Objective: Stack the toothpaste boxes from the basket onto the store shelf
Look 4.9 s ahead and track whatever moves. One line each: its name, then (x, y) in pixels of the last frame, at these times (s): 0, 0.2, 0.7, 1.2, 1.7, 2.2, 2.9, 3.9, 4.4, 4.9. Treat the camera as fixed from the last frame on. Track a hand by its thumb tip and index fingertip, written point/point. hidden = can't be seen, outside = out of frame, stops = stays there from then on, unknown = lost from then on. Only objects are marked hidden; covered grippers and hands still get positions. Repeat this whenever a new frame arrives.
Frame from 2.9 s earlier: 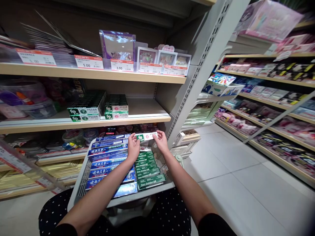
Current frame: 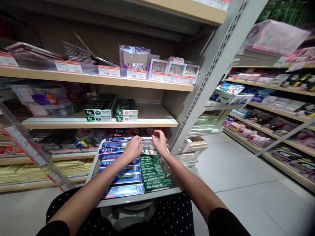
green and white toothpaste box: (149, 152) (150, 152) (148, 152) (149, 151) (147, 142) (138, 129) (127, 114) stops
green and white toothpaste box: hidden hidden hidden hidden hidden hidden hidden hidden (153, 173) (154, 183)
left hand: (143, 144)/(145, 140) (145, 149)/(147, 149) (146, 151)/(146, 152) (146, 147)/(146, 147) (142, 143)/(145, 137) (129, 127)/(127, 124) (118, 113)/(116, 110) (121, 113)/(118, 106) (134, 136)/(137, 128) (151, 186)/(151, 180)
right hand: (153, 135)/(154, 132) (152, 145)/(152, 142) (152, 154)/(152, 152) (151, 155)/(151, 149) (149, 147)/(150, 142) (145, 130)/(148, 126) (134, 114)/(137, 111) (135, 112)/(138, 109) (147, 129)/(149, 123) (161, 190)/(158, 182)

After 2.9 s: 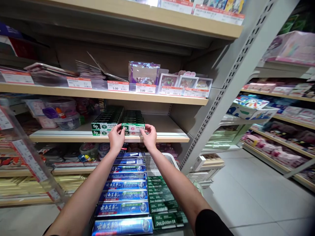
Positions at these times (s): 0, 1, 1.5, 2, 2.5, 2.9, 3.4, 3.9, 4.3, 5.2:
green and white toothpaste box: hidden hidden (165, 209) (166, 222) (168, 221) (168, 202) (158, 184) (143, 148) (135, 130) (135, 126)
left hand: (125, 128)/(122, 124) (127, 128)/(124, 120) (142, 156)/(145, 147) (162, 226)/(161, 215) (157, 217)/(159, 216) (154, 190)/(158, 186) (147, 180)/(143, 178) (133, 147)/(129, 144) (127, 129)/(125, 125) (126, 129)/(122, 121)
right hand: (142, 129)/(145, 126) (142, 127)/(145, 123) (156, 147)/(158, 140) (174, 231)/(169, 217) (177, 222)/(170, 209) (174, 200)/(168, 191) (168, 178)/(170, 177) (151, 146)/(155, 142) (143, 129)/(147, 125) (142, 128)/(146, 122)

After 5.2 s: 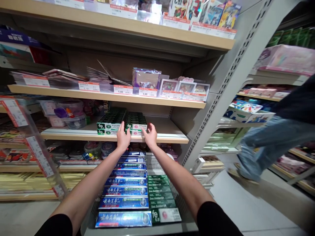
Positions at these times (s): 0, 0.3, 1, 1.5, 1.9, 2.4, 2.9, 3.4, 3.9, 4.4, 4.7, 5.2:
green and white toothpaste box: (162, 204) (162, 204) (163, 206) (165, 190) (167, 180) (167, 176) (143, 136) (135, 129) stops
green and white toothpaste box: (166, 216) (166, 216) (166, 216) (166, 216) (166, 216) (166, 216) (166, 216) (166, 216) (166, 216) (166, 216) (162, 215) (160, 213)
left hand: (129, 129)/(125, 121) (137, 149)/(140, 142) (163, 211)/(155, 208) (162, 198)/(162, 190) (160, 183)/(159, 175) (159, 179)/(156, 172) (135, 138)/(132, 135) (128, 128)/(127, 124) (128, 126)/(127, 123) (139, 138)/(139, 130) (160, 181)/(161, 172) (159, 191)/(156, 183)
right hand: (143, 128)/(148, 123) (152, 149)/(153, 143) (173, 219)/(171, 207) (176, 197)/(170, 184) (178, 189)/(175, 176) (175, 178)/(178, 172) (151, 137)/(155, 133) (143, 129)/(146, 126) (142, 127)/(146, 124) (155, 157)/(155, 146) (169, 217)/(168, 207) (167, 212)/(166, 213)

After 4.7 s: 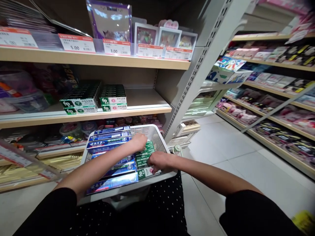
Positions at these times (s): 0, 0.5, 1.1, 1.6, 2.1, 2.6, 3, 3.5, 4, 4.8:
green and white toothpaste box: (148, 172) (146, 171) (147, 171) (148, 148) (144, 142) (131, 122) (115, 104) (115, 102) stops
left hand: (145, 148)/(146, 141) (144, 157)/(142, 151) (146, 172)/(145, 168) (143, 153)/(141, 145) (134, 143)/(131, 140) (121, 125)/(116, 122) (104, 103)/(100, 99) (103, 102)/(102, 97) (111, 113)/(108, 102) (154, 139)/(150, 140)
right hand: (154, 172)/(153, 166) (152, 170)/(151, 170) (156, 172)/(153, 166) (157, 141)/(154, 144) (154, 143)/(156, 138) (141, 123)/(144, 118) (124, 102)/(126, 97) (124, 101)/(125, 96) (132, 118)/(132, 110) (147, 161)/(147, 156)

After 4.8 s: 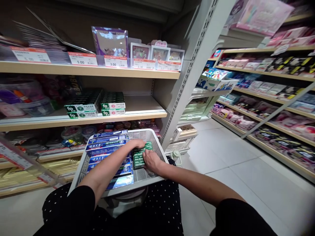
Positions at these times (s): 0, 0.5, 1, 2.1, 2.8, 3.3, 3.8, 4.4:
green and white toothpaste box: (145, 144) (118, 147) (112, 149) (113, 148) (114, 108) (113, 106) stops
green and white toothpaste box: (143, 149) (117, 153) (113, 155) stops
green and white toothpaste box: (142, 155) (116, 160) (113, 161) stops
green and white toothpaste box: (141, 160) (112, 169) stops
green and white toothpaste box: (141, 165) (111, 178) (114, 178) stops
left hand: (150, 142)/(147, 143) (114, 151)/(117, 147) (98, 152)/(98, 154) (99, 150)/(99, 146) (102, 108)/(100, 105) (103, 105)/(101, 103) (103, 104)/(102, 102) (95, 130)/(98, 128)
right hand: (143, 163)/(143, 158) (115, 179)/(115, 169) (123, 150)/(126, 146) (122, 145)/(125, 144) (122, 108)/(125, 105) (122, 104)/(124, 102) (122, 103)/(123, 102) (125, 128)/(125, 125)

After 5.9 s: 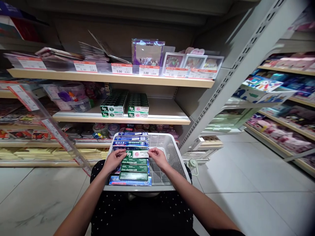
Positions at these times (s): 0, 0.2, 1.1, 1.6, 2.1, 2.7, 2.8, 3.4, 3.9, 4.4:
green and white toothpaste box: (137, 154) (137, 154) (138, 122) (139, 110) stops
green and white toothpaste box: (135, 162) (135, 162) (135, 162) (135, 162) (135, 162) (135, 162) (135, 161) (138, 152) stops
green and white toothpaste box: (134, 168) (134, 168) (134, 168) (134, 168) (134, 168) (134, 168) (134, 168) (138, 157) stops
green and white toothpaste box: (134, 176) (134, 176) (134, 176) (134, 176) (134, 176) (134, 176) (134, 176) (137, 163) stops
left hand: (128, 153)/(127, 150) (128, 153)/(126, 151) (128, 121)/(127, 118) (130, 109)/(129, 107) (129, 108)/(129, 105) (131, 139)/(133, 135) (129, 161)/(133, 151) (132, 166)/(133, 150) (128, 153)/(133, 149) (128, 153)/(129, 148)
right hand: (148, 152)/(149, 152) (147, 154)/(148, 151) (148, 123)/(150, 120) (147, 110)/(149, 107) (147, 108)/(149, 106) (148, 135)/(147, 132) (146, 160)/(143, 149) (149, 166)/(146, 148) (150, 152)/(149, 150) (149, 152)/(149, 150)

